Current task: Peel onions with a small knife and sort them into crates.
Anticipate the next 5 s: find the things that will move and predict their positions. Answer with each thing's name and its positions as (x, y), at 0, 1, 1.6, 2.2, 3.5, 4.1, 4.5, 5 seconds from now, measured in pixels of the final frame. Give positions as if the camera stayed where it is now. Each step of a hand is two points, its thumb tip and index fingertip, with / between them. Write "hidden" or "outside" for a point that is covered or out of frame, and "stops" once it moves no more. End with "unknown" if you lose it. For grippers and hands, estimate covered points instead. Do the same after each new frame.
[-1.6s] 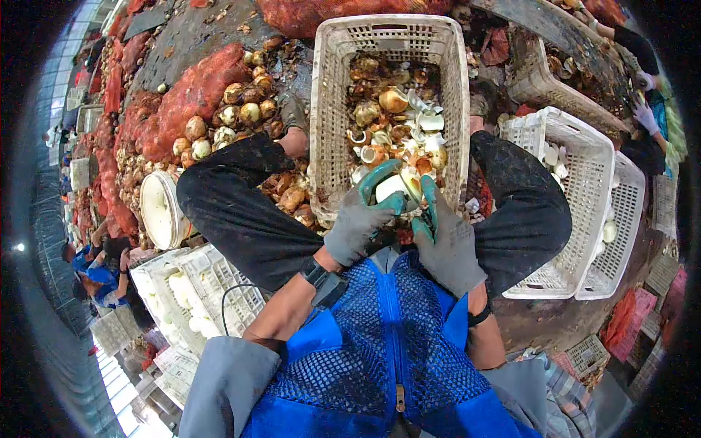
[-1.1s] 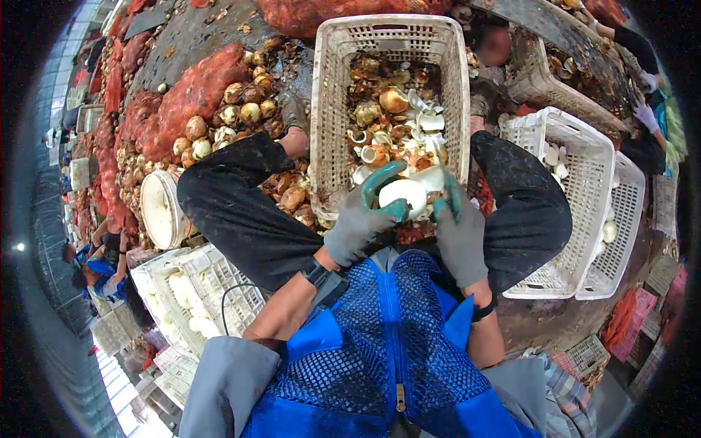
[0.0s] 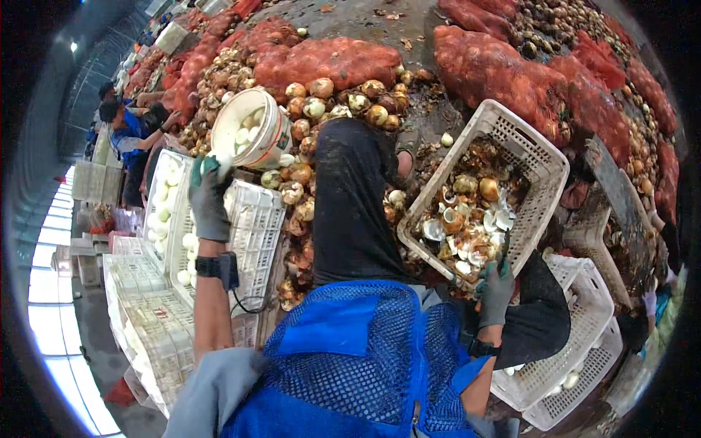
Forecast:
small curved knife: (505, 250) (507, 253) (500, 254) (522, 202) (505, 245) (518, 262) (494, 242) (479, 242)
golden-brown onion: (377, 115) (377, 115) (377, 140) (396, 120) (464, 237) (490, 215) stops
left hand: (211, 164)/(207, 153) (377, 120)/(371, 107) (386, 143)/(375, 126) (391, 108)/(395, 97) (497, 258)/(504, 217) (513, 178)/(503, 132) (340, 113)/(336, 104) (334, 136)/(337, 124)
right hand: (493, 263)/(495, 258) (495, 264)/(494, 267) (491, 264)/(494, 259) (505, 224)/(515, 209) (488, 263)/(485, 250) (523, 254)/(511, 254) (484, 253)/(485, 249) (470, 254)/(470, 253)

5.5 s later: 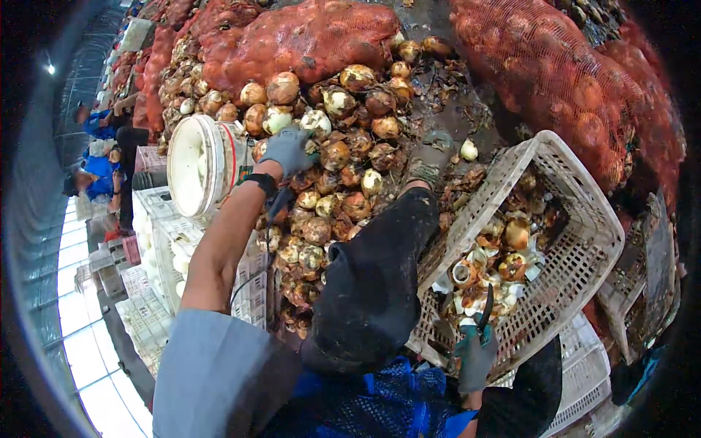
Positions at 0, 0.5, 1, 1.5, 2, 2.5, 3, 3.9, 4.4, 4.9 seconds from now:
small curved knife: (486, 311) (490, 308) (553, 321) (532, 363) (534, 358) (519, 334) (519, 342) (509, 338) (518, 337) (523, 334)
large dirty-skinned onion: hidden (298, 157) (501, 250) (499, 364) (502, 355) (473, 341) (476, 343) (487, 344) (458, 344) (466, 349)
small mottled onion: hidden (291, 153) (484, 227) (490, 369) (527, 371) stops
left hand: (311, 157)/(304, 139) (309, 156)/(307, 145) (495, 231)/(496, 186) (494, 360)/(504, 332) (479, 336)/(494, 306) (480, 335)/(483, 317) (464, 348)/(478, 322) (469, 361)/(492, 327) (445, 349)/(459, 330) (454, 357)/(470, 339)
right hand: (475, 331)/(476, 321) (476, 328)/(480, 319) (492, 353)/(558, 309) (491, 389)/(521, 347) (517, 373)/(510, 356) (486, 352)/(489, 338) (480, 369)/(486, 347) (479, 364)/(492, 343) (486, 356)/(498, 347) (495, 350)/(495, 341)

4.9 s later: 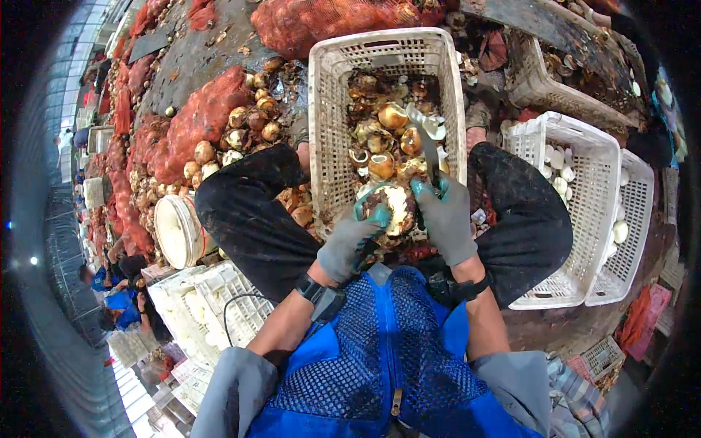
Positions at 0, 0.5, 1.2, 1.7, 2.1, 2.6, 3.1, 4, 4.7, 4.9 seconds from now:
small curved knife: (430, 162) (425, 169) (440, 159) (425, 167) (436, 160) (415, 176) (414, 173) (424, 177) (403, 205) (400, 213)
large dirty-skinned onion: (390, 209) (398, 207) (406, 195) (396, 201) (409, 183) (386, 190) (388, 207) (373, 197) (381, 203) (382, 206)
left hand: (382, 220)/(388, 200) (390, 211)/(393, 193) (400, 217)/(389, 179) (373, 196)/(385, 170) (354, 173)/(347, 151) (360, 176)/(390, 167) (380, 202)/(380, 184) (341, 185)/(378, 178) (381, 213)/(386, 187) (385, 221)/(389, 194)
right hand: (414, 190)/(419, 189) (419, 186)/(427, 184) (429, 190)/(425, 176) (419, 183)/(412, 192) (434, 177)/(418, 179) (396, 198)/(415, 181) (402, 195)/(411, 186) (421, 194)/(429, 170) (405, 231)/(411, 184) (410, 237)/(416, 189)

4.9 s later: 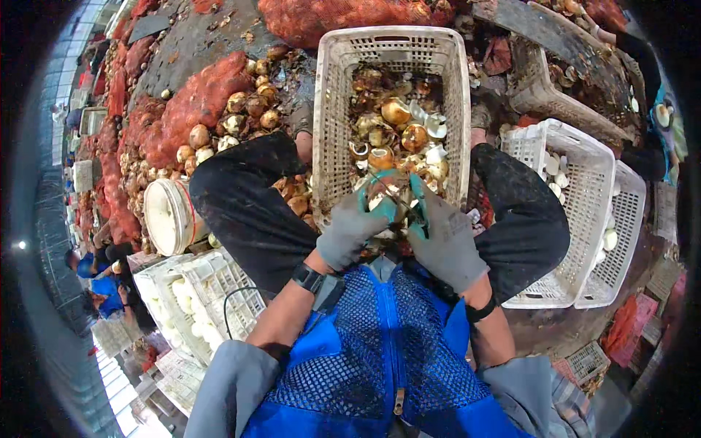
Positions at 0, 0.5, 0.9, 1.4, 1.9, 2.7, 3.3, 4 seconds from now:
small curved knife: (405, 205) (407, 207) (410, 205) (413, 208) (430, 193) (457, 169) (443, 177) (434, 206)
large dirty-skinned onion: (387, 197) (388, 201) (389, 206) (397, 218) (402, 219) (415, 194) (407, 215) (402, 201)
left hand: (390, 212)/(393, 186) (400, 217)/(394, 184) (393, 218)/(393, 192) (399, 238)/(403, 216) (402, 234)/(403, 206) (429, 227)/(413, 168) (400, 227)/(402, 222) (396, 213)/(397, 190)
right hand: (413, 230)/(423, 182) (418, 228)/(424, 183) (426, 220)/(422, 179) (434, 219)/(425, 181) (448, 207)/(441, 178) (447, 195)/(439, 186) (429, 210)/(429, 196) (427, 225)/(441, 186)

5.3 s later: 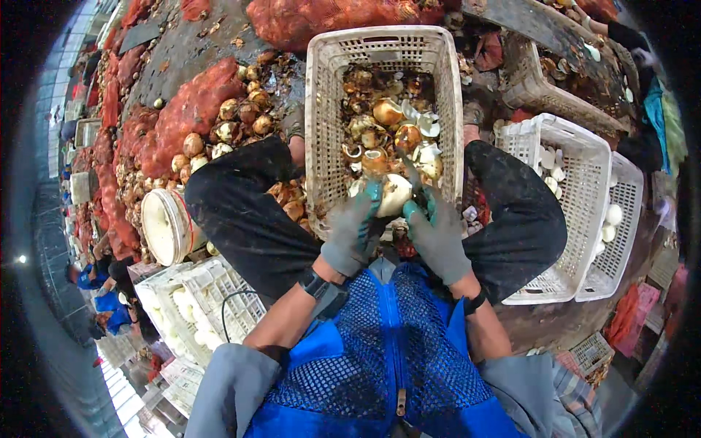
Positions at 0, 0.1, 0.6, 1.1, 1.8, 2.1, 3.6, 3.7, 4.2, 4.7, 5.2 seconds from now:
small curved knife: (416, 184) (423, 180) (424, 181) (414, 204) (401, 203) (396, 200) (433, 176) (433, 175) (414, 193) (414, 190) (432, 183)
large dirty-skinned onion: (391, 195) (395, 196) (391, 204) (384, 193) (370, 179) (368, 179) (397, 199) (397, 200) (392, 195) (394, 203) (408, 204)
left hand: (371, 185)/(392, 182) (377, 194)/(392, 191) (388, 212)/(386, 201) (386, 204)/(381, 176) (360, 178)/(371, 172) (380, 200)/(373, 182) (389, 201)/(391, 189) (385, 212)/(385, 193) (380, 196)/(388, 193) (389, 206)/(392, 196) (403, 215)/(395, 200)
right hand: (408, 217)/(417, 193) (414, 208)/(422, 192) (423, 215)/(429, 199) (420, 229)/(423, 216) (410, 227)/(418, 203) (409, 227)/(415, 206) (426, 204)/(418, 196) (427, 203)/(420, 195) (418, 219)/(420, 205) (420, 214)/(413, 210) (433, 201)/(423, 206)

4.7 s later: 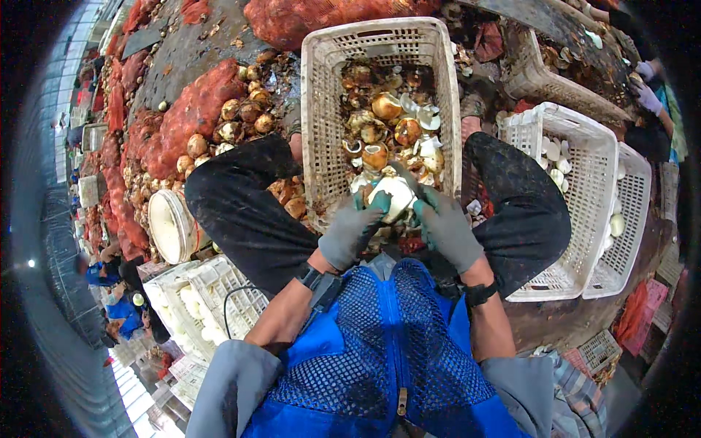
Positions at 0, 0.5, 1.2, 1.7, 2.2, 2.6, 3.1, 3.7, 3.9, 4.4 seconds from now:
small curved knife: (412, 184) (430, 176) (418, 177) (422, 181) (420, 194) (427, 184) (419, 184) (427, 188) (425, 189) (430, 183)
large dirty-skinned onion: (392, 198) (406, 199) (401, 205) (403, 206) (402, 204) (408, 211) (402, 194) stops
left hand: (387, 201)/(390, 191) (401, 210)/(393, 195) (394, 210)/(399, 193) (390, 199)/(401, 194) (392, 205)/(396, 197) (399, 210)/(404, 195) (398, 219)/(399, 195) (395, 195)/(401, 184) (396, 199)/(398, 189) (391, 209)/(396, 192)
right hand: (418, 208)/(412, 204) (431, 195)/(422, 201) (424, 205)/(426, 205) (434, 215)/(437, 199) (433, 220)/(434, 197) (435, 218)/(435, 207) (425, 223)/(432, 197) (433, 225)/(434, 213) (432, 218)/(429, 210) (429, 215)/(428, 216)

